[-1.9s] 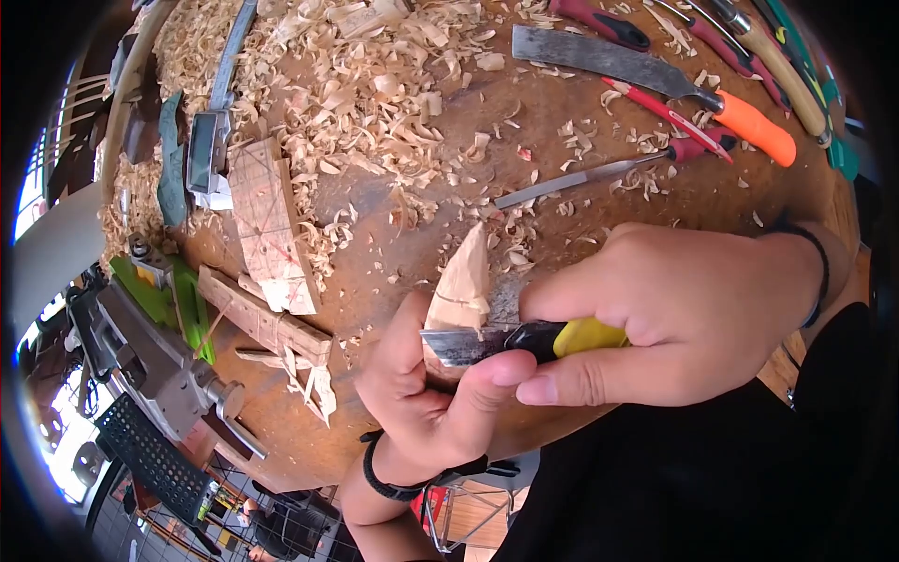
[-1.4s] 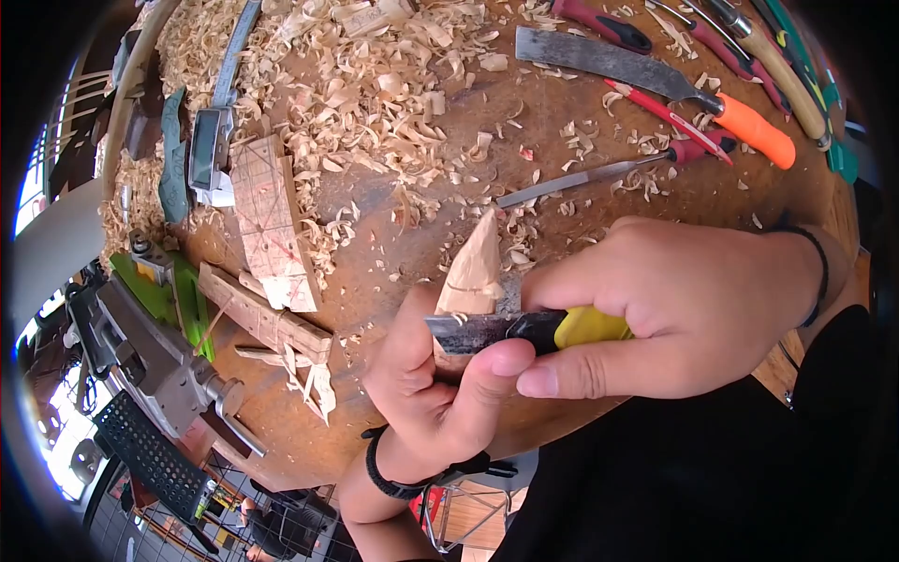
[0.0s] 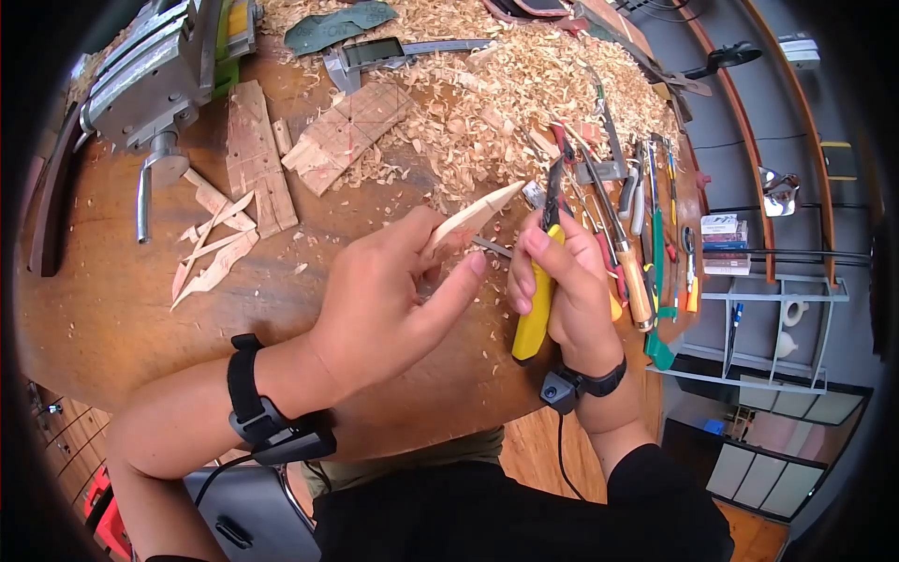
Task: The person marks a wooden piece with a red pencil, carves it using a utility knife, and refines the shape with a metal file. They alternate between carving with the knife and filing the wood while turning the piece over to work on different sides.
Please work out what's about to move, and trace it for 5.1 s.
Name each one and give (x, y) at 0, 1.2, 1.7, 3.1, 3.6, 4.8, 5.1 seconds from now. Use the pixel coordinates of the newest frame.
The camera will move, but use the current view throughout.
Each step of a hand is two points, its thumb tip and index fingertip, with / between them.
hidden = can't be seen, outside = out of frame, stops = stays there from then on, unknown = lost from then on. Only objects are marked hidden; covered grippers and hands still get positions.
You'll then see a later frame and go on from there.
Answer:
pointed carved wooden piece: (464, 228) (468, 222) (475, 230) (486, 272) (494, 266) (495, 254) (494, 254)
yellow utility knife: (539, 274) (540, 280) (552, 265) (550, 260) (554, 257) (571, 256) (570, 256)
left hand: (465, 260)/(446, 254) (457, 255)/(460, 235) (454, 250)/(457, 246) (462, 260)/(454, 274) (472, 271)/(460, 275) (478, 307)/(444, 299) (477, 308)/(443, 300)
right hand: (532, 229)/(522, 239) (546, 251)/(508, 301) (525, 239)/(502, 244) (526, 235)/(503, 242) (531, 240)/(509, 240) (554, 243)/(520, 221) (553, 245)/(521, 223)

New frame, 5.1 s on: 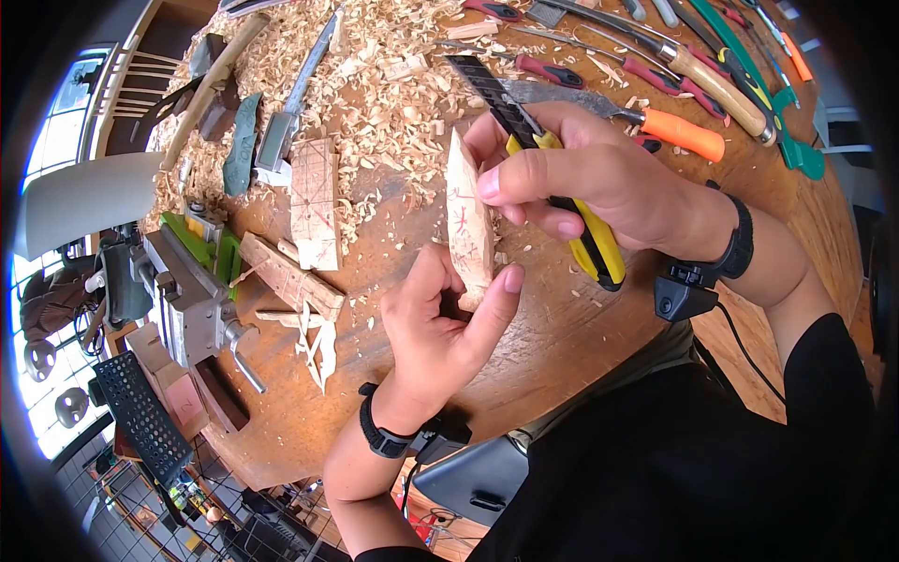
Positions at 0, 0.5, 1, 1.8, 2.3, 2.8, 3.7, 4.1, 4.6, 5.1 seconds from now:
pointed carved wooden piece: (469, 225) (471, 217) (473, 217) (454, 214) (474, 319) (474, 366) (462, 380) (494, 359) (499, 339) (501, 337)
yellow utility knife: (545, 166) (546, 160) (545, 161) (549, 161) (559, 247) (615, 307) (584, 214) (593, 326) (568, 325) (564, 319)
left hand: (512, 271)/(473, 286) (510, 270)/(473, 285) (501, 265)/(478, 256) (443, 256)/(471, 224) (452, 347)/(459, 345) (445, 398)/(446, 382) (440, 400)/(440, 391) (493, 386)/(460, 376) (507, 366)/(468, 350) (508, 366)/(470, 347)
right hand: (484, 194)/(464, 175) (485, 176)/(484, 186) (486, 179)/(483, 186) (480, 186)/(472, 170) (510, 278)/(505, 251) (582, 329)/(588, 300) (520, 181)/(540, 195) (563, 329)/(582, 329) (548, 314)/(584, 337) (545, 314)/(578, 330)

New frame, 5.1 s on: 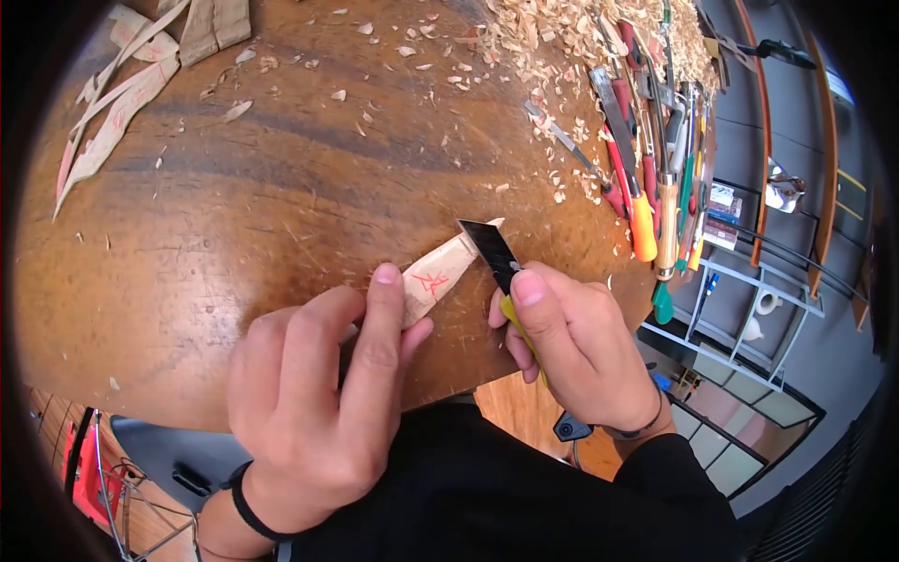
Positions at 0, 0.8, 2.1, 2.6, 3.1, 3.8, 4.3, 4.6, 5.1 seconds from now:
pointed carved wooden piece: (430, 281) (432, 280) (433, 281) (431, 282) (432, 281) (434, 276) (430, 287) (420, 286) (412, 284)
yellow utility knife: (513, 302) (513, 294) (496, 274) (516, 288) (503, 278) (518, 313) (484, 318) (552, 166) (545, 53)
left hand: (391, 329)/(387, 269) (390, 330)/(386, 266) (401, 332)/(398, 273) (398, 328)/(398, 276) (395, 328)/(393, 275) (407, 327)/(397, 277) (410, 331)/(403, 297) (417, 334)/(385, 301) (412, 329)/(381, 297)
right hand: (511, 282)/(504, 323) (508, 298)/(510, 318) (480, 287)/(514, 309) (509, 284)/(522, 323) (492, 290)/(516, 311) (511, 251)/(514, 341) (543, 346)/(532, 371) (581, 211)/(590, 190) (599, 106)/(611, 73)

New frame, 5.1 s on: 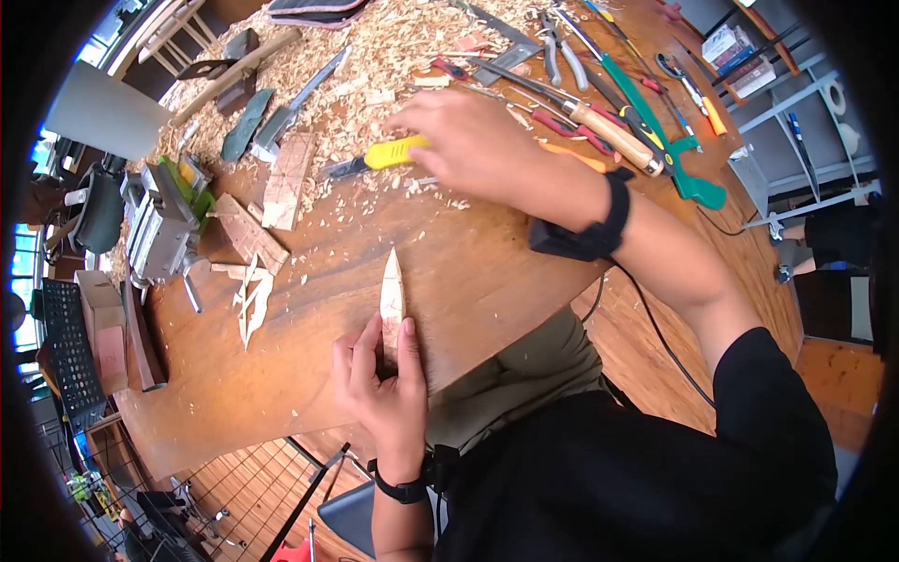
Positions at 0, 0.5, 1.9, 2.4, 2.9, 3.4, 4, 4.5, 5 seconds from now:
pointed carved wooden piece: (392, 305) (396, 303) (403, 292) (415, 294) (403, 292) (404, 285) stops
yellow utility knife: (393, 153) (417, 145) stops
thin metal file with red handle: (459, 165) (451, 160) (462, 276) (480, 283) (503, 288) (473, 283) (459, 277) (463, 281) (422, 254)
left hand: (406, 325)/(380, 316) (403, 324)/(378, 312) (410, 323)/(383, 291) (414, 324)/(391, 294) (414, 322)/(381, 298) (416, 303)/(385, 283) stops
right hand: (418, 159)/(408, 138) (479, 168)/(478, 161) (500, 294)/(450, 271) (512, 306)/(468, 277) (520, 306)/(494, 281) (478, 290)/(497, 299) (463, 285)/(490, 303) (458, 289)/(486, 305) (425, 265)/(456, 283)

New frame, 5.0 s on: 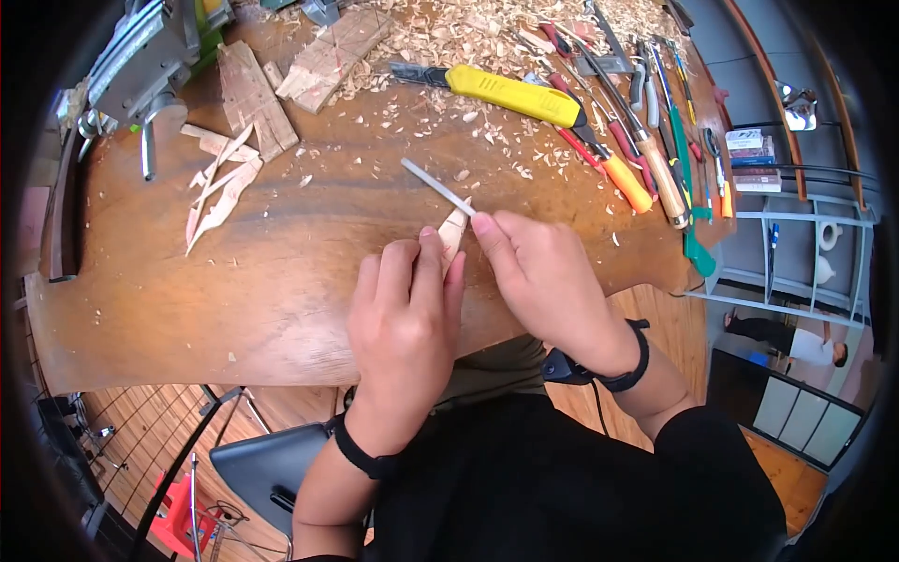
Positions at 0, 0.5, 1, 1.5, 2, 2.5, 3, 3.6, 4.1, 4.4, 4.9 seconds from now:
pointed carved wooden piece: (451, 236) (459, 260) (462, 249) (462, 247) (452, 249) (434, 251) (418, 252) (428, 255) stops
thin metal file with red handle: (464, 207) (484, 196) (491, 194) (493, 193) (501, 192) (504, 251) (482, 261) (468, 232) (518, 224) (518, 240) (473, 242)
left hand: (449, 262)/(432, 230) (462, 277)/(450, 240) (463, 267)/(449, 232) (459, 266)/(445, 230) (455, 265)/(440, 227) (446, 256)/(423, 230) (435, 254)/(407, 230) (442, 265)/(414, 239) (454, 263)/(420, 236) (450, 261)/(424, 236) (446, 268)/(421, 242)
right hand: (486, 223)/(498, 254) (471, 215)/(479, 244) (492, 244)/(468, 238) (496, 242)/(469, 237) (502, 234)/(476, 235) (524, 266)/(524, 287) (501, 274)/(513, 295) (491, 257)/(500, 275) (532, 243)/(536, 272) (540, 256)/(541, 280) (495, 266)/(506, 278)

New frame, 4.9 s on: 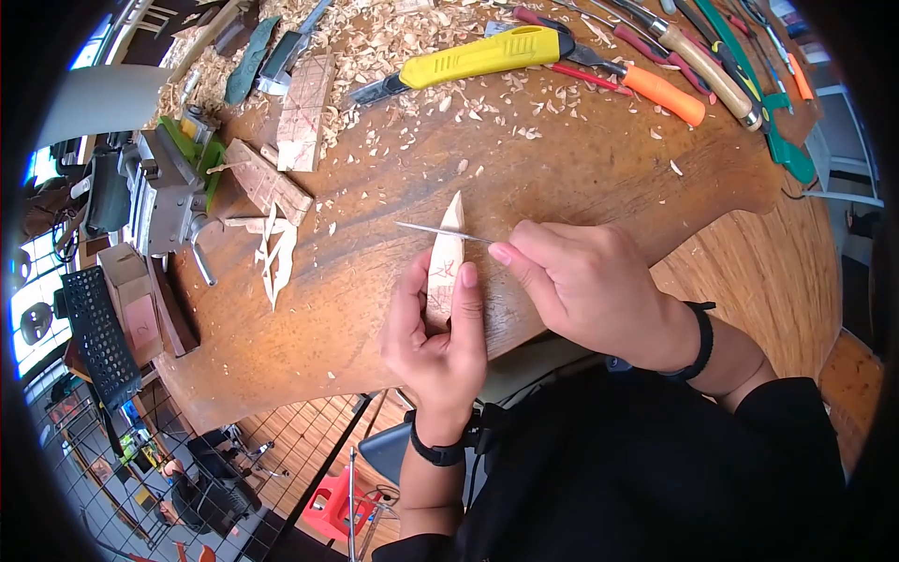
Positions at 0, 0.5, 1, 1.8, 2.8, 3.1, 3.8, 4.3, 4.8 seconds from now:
pointed carved wooden piece: (445, 263) (421, 257) (461, 244) (487, 243) (478, 246) (479, 248) (477, 251) (474, 246) (471, 245)
thin metal file with red handle: (478, 239) (552, 202) (533, 218) (506, 221) (505, 243) (475, 208) (468, 217) (468, 226) (464, 231)
left hand: (463, 270)/(436, 250) (439, 266)/(406, 250) (460, 253)/(440, 235) (488, 270)/(463, 249) (481, 263)/(457, 257) stops
right hand: (506, 258)/(529, 263) (570, 224)/(593, 247) (554, 237)/(571, 247) (567, 263)/(519, 226) (554, 291)/(520, 241) (524, 264)/(495, 220) (507, 257)/(484, 225) (509, 265)/(487, 235) (503, 265)/(482, 240)

